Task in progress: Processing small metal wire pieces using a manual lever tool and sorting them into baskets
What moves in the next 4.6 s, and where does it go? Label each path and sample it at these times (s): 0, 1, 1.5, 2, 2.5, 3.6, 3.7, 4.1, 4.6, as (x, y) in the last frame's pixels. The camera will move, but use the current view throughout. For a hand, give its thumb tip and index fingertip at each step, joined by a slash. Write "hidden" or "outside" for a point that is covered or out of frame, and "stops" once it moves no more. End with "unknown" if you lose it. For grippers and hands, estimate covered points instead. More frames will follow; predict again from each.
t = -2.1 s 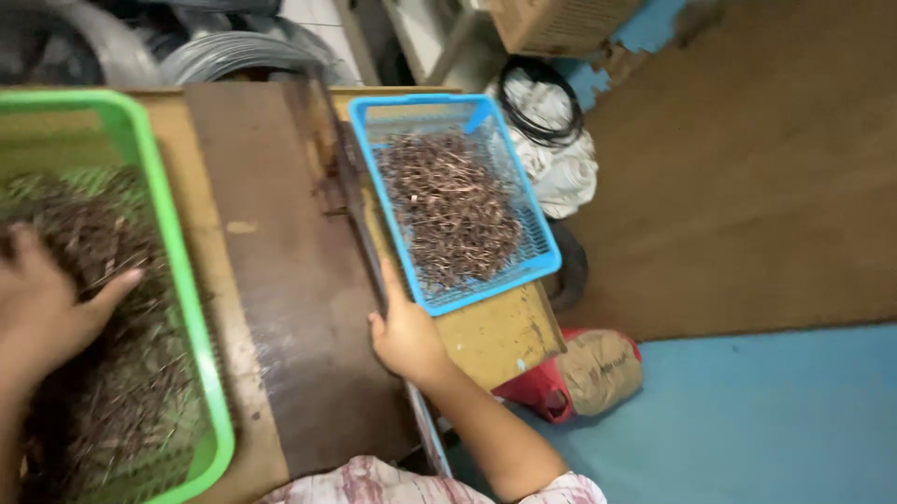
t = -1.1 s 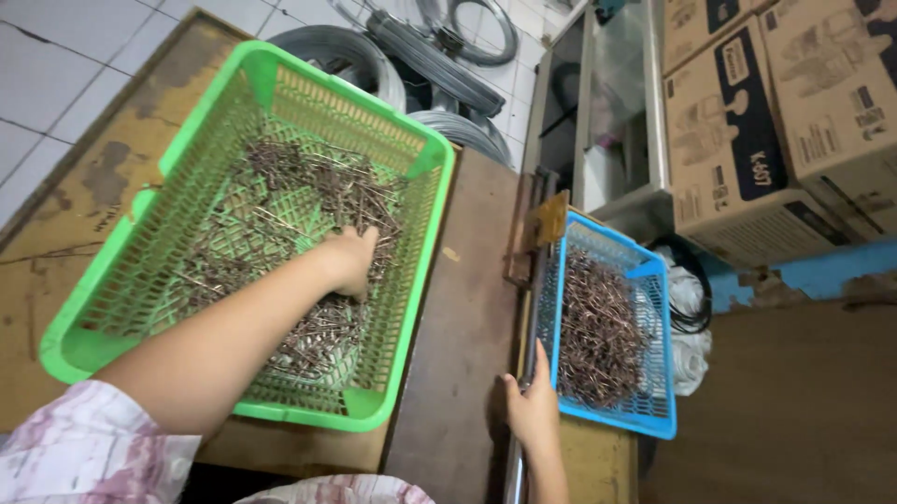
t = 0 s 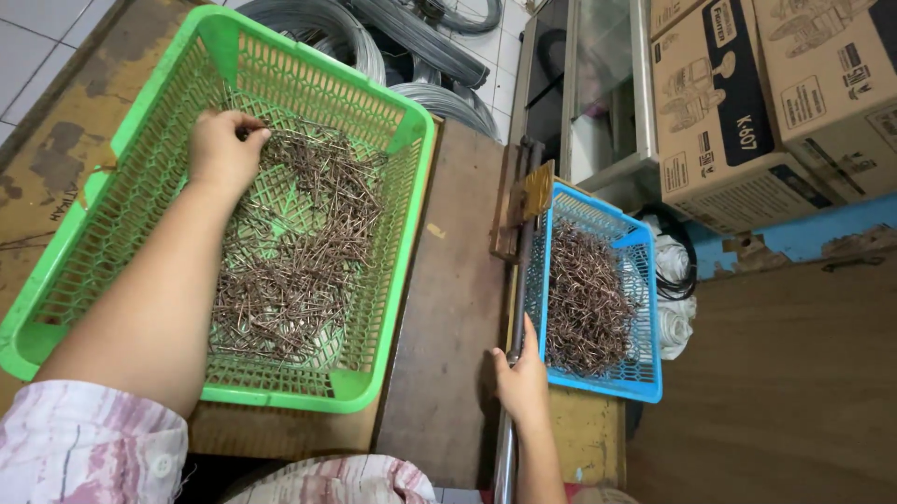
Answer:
long steel lever handle: (517, 311) (515, 310) (515, 308) (516, 309) (525, 317) (535, 315) (533, 316) (529, 314) (526, 312)
small copper wire hook: hidden (315, 140) (343, 150) (444, 207) (484, 212) (513, 222) stops
left hand: (268, 131)/(260, 123) (319, 161)/(330, 136) (333, 169)/(344, 148) (414, 218)/(417, 214) (451, 201)/(452, 207) (481, 217)/(491, 216) stops
right hand: (497, 352)/(524, 314) (497, 351)/(524, 313) (494, 354)/(532, 310) (490, 353)/(523, 308) (505, 365)/(533, 311) (515, 363)/(542, 310) (512, 363)/(540, 311) (509, 363)/(535, 311) (509, 364)/(533, 314)

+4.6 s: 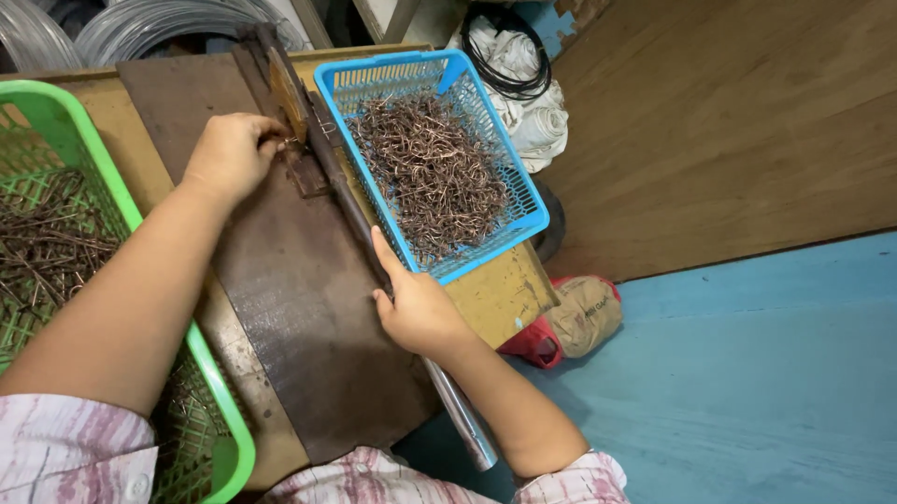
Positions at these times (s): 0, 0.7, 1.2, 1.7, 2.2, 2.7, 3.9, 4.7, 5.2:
left hand: (280, 143)/(285, 132) (286, 143)/(290, 134) (321, 149)/(318, 92) (444, 217)/(441, 178) (441, 216)/(440, 177) (430, 201)/(430, 167) (289, 151)/(290, 139) (437, 233)/(433, 188) (435, 239)/(435, 196)
right hand: (378, 298)/(374, 230) (383, 293)/(378, 227) (381, 293)/(387, 228) (373, 292)/(391, 266) (376, 290)/(390, 268) (380, 292)/(392, 267) (377, 300)/(381, 262) (380, 289)/(395, 283) (385, 287)/(398, 292)

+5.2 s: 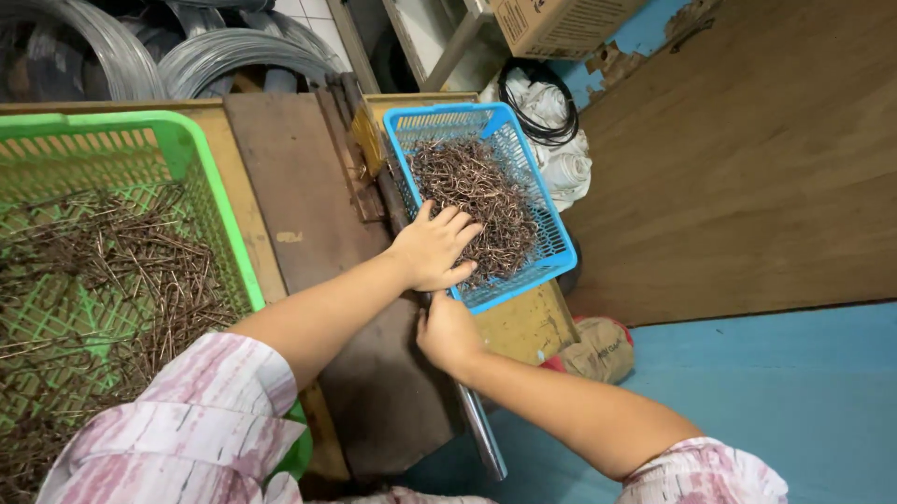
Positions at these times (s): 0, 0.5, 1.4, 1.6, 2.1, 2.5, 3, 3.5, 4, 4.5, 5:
long steel lever handle: (413, 266) (411, 263) (410, 256) (410, 256) (409, 251) (415, 250) (445, 249) (413, 256) stops
small copper wire hook: (364, 174) (364, 174) (364, 174) (364, 174) (367, 173) (361, 175) (393, 220) (398, 191) (402, 187) hidden hidden
left hand: (474, 268)/(477, 230) (470, 270)/(478, 231) (330, 133)/(312, 121) (348, 153)/(342, 155) (348, 169)/(341, 162) (346, 172)/(346, 168) (364, 222)/(369, 218) (373, 206)/(377, 197) (374, 206)/(378, 196) (388, 223)/(381, 158) (390, 283)/(366, 180)
right hand: (425, 308)/(434, 314) (425, 310)/(432, 315) (417, 311)/(425, 256) (422, 312)/(422, 256) (421, 315)/(422, 258) (430, 315)/(426, 251) (453, 300)/(446, 227) (420, 324)/(425, 264) (419, 319)/(423, 260) stops

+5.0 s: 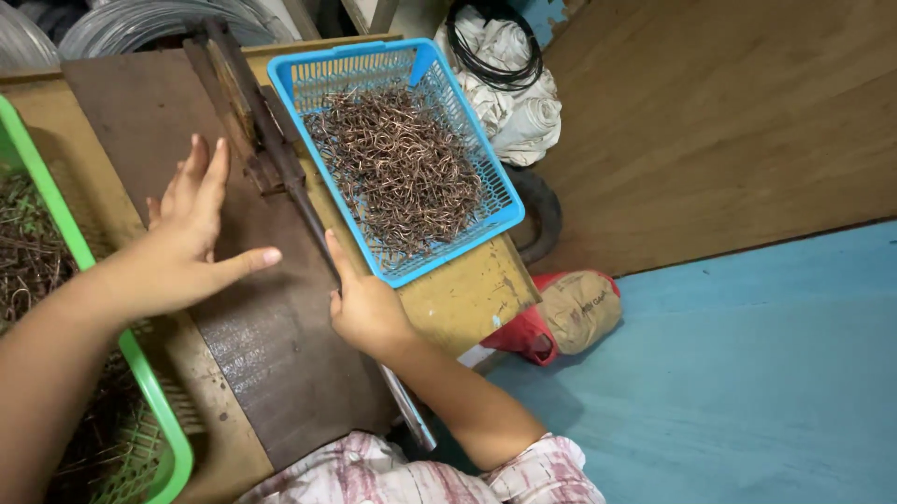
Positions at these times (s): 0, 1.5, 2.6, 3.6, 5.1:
long steel lever handle: (317, 231) (322, 213) stops
left hand: (272, 259)/(223, 139) (120, 270)/(56, 242) outside outside outside
right hand: (334, 296)/(331, 232) (336, 267)/(332, 204) stops

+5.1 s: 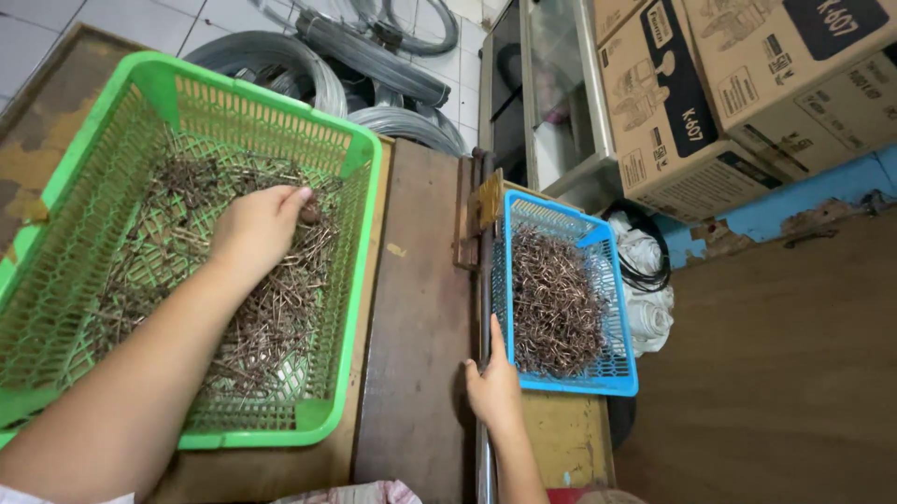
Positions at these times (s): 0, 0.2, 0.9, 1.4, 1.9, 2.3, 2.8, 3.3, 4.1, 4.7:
small copper wire hook: (307, 200) (299, 193) (327, 223) (417, 222) (445, 222) (447, 220) (459, 225) (476, 229) (490, 228) (490, 228)
left hand: (304, 187)/(308, 197) (297, 196)/(312, 200) (312, 224)/(342, 212) (391, 235)/(401, 220) (419, 215)/(422, 220) (426, 220)/(432, 216) (449, 230)/(455, 219) (457, 236)/(459, 224) (499, 258)/(508, 221) (543, 355)/(553, 320)
right hand: (471, 363)/(495, 314) (472, 365)/(497, 316) (468, 364)/(493, 316) (466, 370)/(492, 320) (474, 371)/(497, 320) (480, 367)/(502, 316) (480, 364)/(502, 314) (475, 364)/(498, 315) (470, 369)/(499, 329) (472, 368)/(479, 378)

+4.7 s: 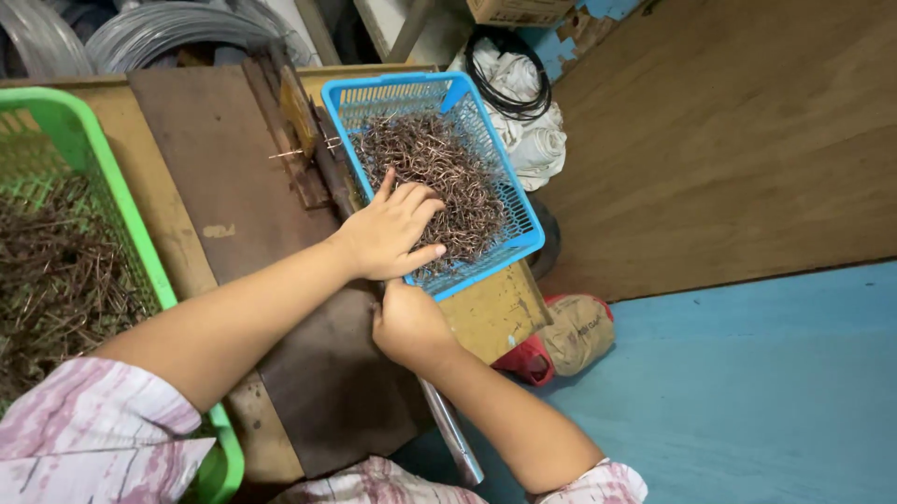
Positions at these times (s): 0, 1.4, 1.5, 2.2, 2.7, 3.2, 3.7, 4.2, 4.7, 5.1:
long steel lever handle: (369, 252) (373, 249) (370, 244) (375, 247) (372, 248) (368, 250) (364, 247) (388, 241) (368, 248) (363, 245)
small copper wire hook: (303, 150) (303, 150) (303, 150) (303, 150) (303, 150) (302, 142) (294, 146) (296, 160) (311, 186) (325, 176)
left hand: (442, 251)/(439, 208) (437, 248)/(444, 210) (438, 248)/(444, 211) (446, 254)/(444, 211) (426, 224)/(422, 193) (296, 142)/(279, 132) (277, 151)/(276, 144) (281, 164)/(283, 157) (291, 202)/(290, 190) (292, 201)/(292, 194)
right hand: (377, 300)/(392, 303) (387, 301)/(398, 305) (387, 299)/(399, 304) (387, 297)/(397, 303) (377, 300)/(398, 273) (379, 308)/(376, 246) (373, 306)/(380, 242) (389, 293)/(400, 215) (380, 303)/(386, 242) (374, 303)/(378, 248)

